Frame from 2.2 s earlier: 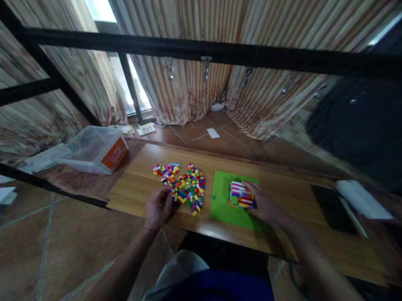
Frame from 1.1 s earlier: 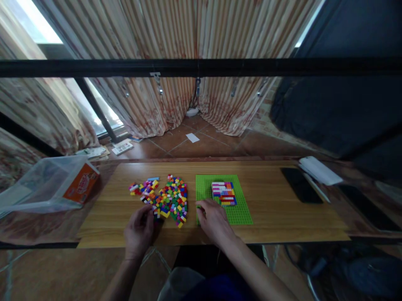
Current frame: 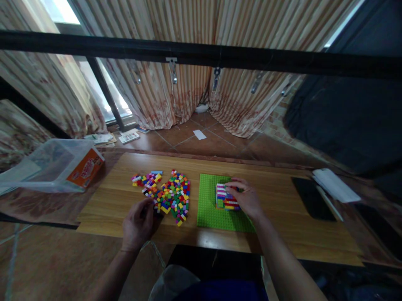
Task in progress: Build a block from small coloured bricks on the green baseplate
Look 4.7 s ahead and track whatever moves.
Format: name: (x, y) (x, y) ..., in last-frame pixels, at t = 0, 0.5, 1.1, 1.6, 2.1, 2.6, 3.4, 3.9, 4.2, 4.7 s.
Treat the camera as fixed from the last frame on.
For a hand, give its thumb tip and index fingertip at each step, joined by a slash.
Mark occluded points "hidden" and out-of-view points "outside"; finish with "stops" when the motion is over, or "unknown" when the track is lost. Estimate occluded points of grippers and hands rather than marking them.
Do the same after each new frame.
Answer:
small green brick: hidden hidden hidden hidden hidden hidden hidden (183, 215) (188, 220) (195, 227)
left hand: (153, 206)/(153, 201) (153, 206)/(153, 202) (153, 206)/(153, 202) (153, 206)/(154, 202) (152, 207)/(154, 202) (153, 207)/(155, 203) (151, 209)/(156, 204) (149, 208)/(153, 203) (140, 205)/(142, 200) (194, 233)/(196, 226)
right hand: (227, 187)/(225, 186) (226, 188)/(225, 187) (224, 189)/(224, 185) (226, 189)/(226, 183) (194, 210)/(185, 211) (178, 217)/(173, 215) (175, 212)/(172, 212) (187, 216)/(182, 215) (192, 221)/(187, 218) (198, 230)/(195, 216)

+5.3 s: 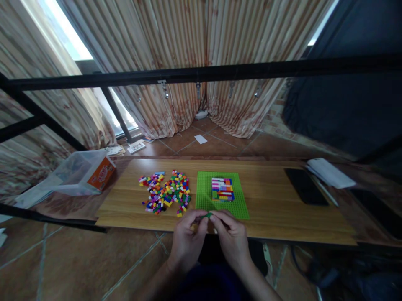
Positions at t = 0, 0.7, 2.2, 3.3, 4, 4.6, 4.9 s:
small white brick: hidden hidden hidden hidden (223, 204) (229, 195) (231, 181)
small green brick: (209, 216) hidden (231, 251) (213, 215) (231, 253) (237, 266) (229, 263)
left hand: (206, 219)/(209, 216) (230, 264)/(236, 262) (230, 257)/(234, 253) (212, 219)/(211, 213) (229, 258)/(238, 224) (231, 271)/(246, 248) (224, 269)/(233, 256)
right hand: (211, 217)/(205, 215) (225, 179)/(221, 182) (222, 181)/(221, 181) (216, 216)/(209, 214) (224, 205)/(219, 206) (230, 196)/(229, 196) (231, 182)/(229, 184)

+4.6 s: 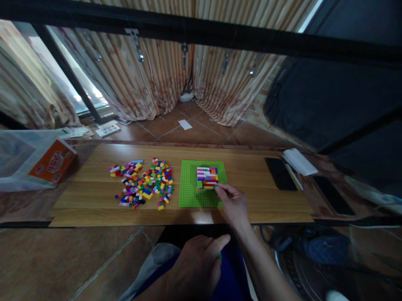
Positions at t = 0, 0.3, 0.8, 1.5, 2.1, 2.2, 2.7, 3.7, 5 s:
small white brick: (215, 186) (217, 171) (209, 169) (209, 171) (209, 169) (209, 170) hidden hidden hidden
small green brick: (220, 256) (211, 250) hidden hidden hidden hidden (206, 238) (204, 203) (211, 169)
left hand: (214, 261)/(230, 238) (207, 256)/(215, 243) (204, 249)/(211, 238) (205, 248)/(211, 237) (205, 247)/(211, 237) (205, 246)/(211, 237) (207, 242)/(209, 234) unknown
right hand: (216, 187)/(214, 187) (217, 172)/(214, 174) (211, 169)/(208, 171) (209, 172)/(209, 172) (208, 170)/(209, 169) (207, 171)/(209, 169) (208, 168)/(210, 166) (208, 204)/(204, 202) (210, 172)/(211, 171)

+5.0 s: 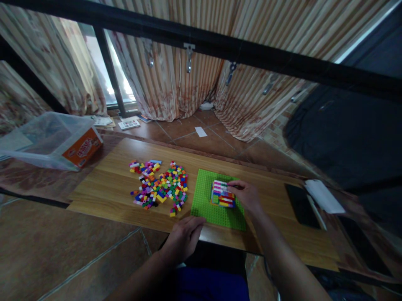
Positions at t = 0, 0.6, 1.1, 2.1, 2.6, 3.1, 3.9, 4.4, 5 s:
left hand: (201, 227)/(207, 224) (201, 227)/(207, 225) (201, 227)/(207, 227) (145, 211)/(149, 208) (148, 209)/(152, 203) (152, 202)/(155, 200) (154, 199)/(157, 199) (195, 235)/(199, 232) (199, 237)/(205, 230)
right hand: (228, 186)/(228, 185) (228, 184)/(227, 184) (231, 184)/(229, 184) (249, 209)/(247, 207) (248, 208)/(246, 207) (248, 208)/(246, 207) (248, 207)/(246, 207) (201, 238)/(193, 227) (210, 240)/(199, 231)

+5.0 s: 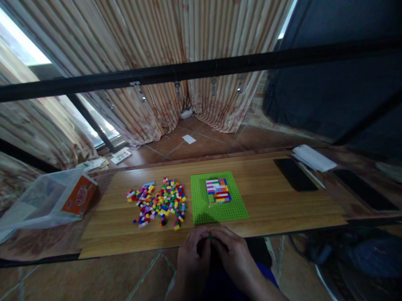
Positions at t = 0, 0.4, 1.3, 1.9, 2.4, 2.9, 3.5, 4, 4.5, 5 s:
small green brick: (210, 237) (229, 196) (219, 181) (219, 181) (220, 182) hidden hidden hidden (216, 181) (216, 181)
small green brick: hidden (227, 261) hidden hidden hidden hidden (224, 262) (224, 260) (224, 253) (214, 182)
left hand: (205, 240)/(209, 232) (223, 265)/(229, 256) (218, 268)/(224, 259) (218, 267)/(224, 258) (218, 267)/(224, 258) (218, 267)/(225, 259) (218, 266)/(225, 259) (219, 266)/(226, 259) (219, 258)/(225, 250) (211, 189)/(216, 184)
right hand: (214, 240)/(201, 235) (232, 201)/(226, 197) (221, 184)/(219, 182) (221, 184)/(219, 182) (223, 182)/(219, 183) (222, 182)/(217, 185) (221, 181)/(220, 186) (220, 181)/(219, 181) (227, 179)/(225, 178) (240, 187)/(237, 187)

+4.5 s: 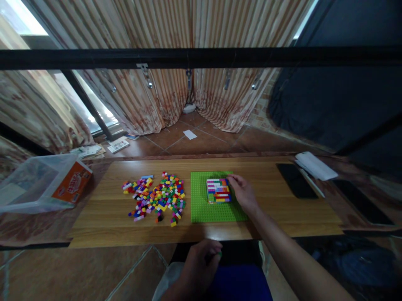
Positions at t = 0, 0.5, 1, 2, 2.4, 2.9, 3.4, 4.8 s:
small green brick: (220, 253) (215, 181) hidden hidden (215, 179) stops
left hand: (215, 258)/(221, 251) (212, 188)/(217, 183) (218, 184)/(223, 182) (219, 185)/(225, 179) (223, 189)/(226, 182) (206, 194)/(213, 181) (155, 222)/(158, 214) (182, 204)/(185, 204)
right hand: (229, 179)/(226, 178) (242, 189)/(237, 188) stops

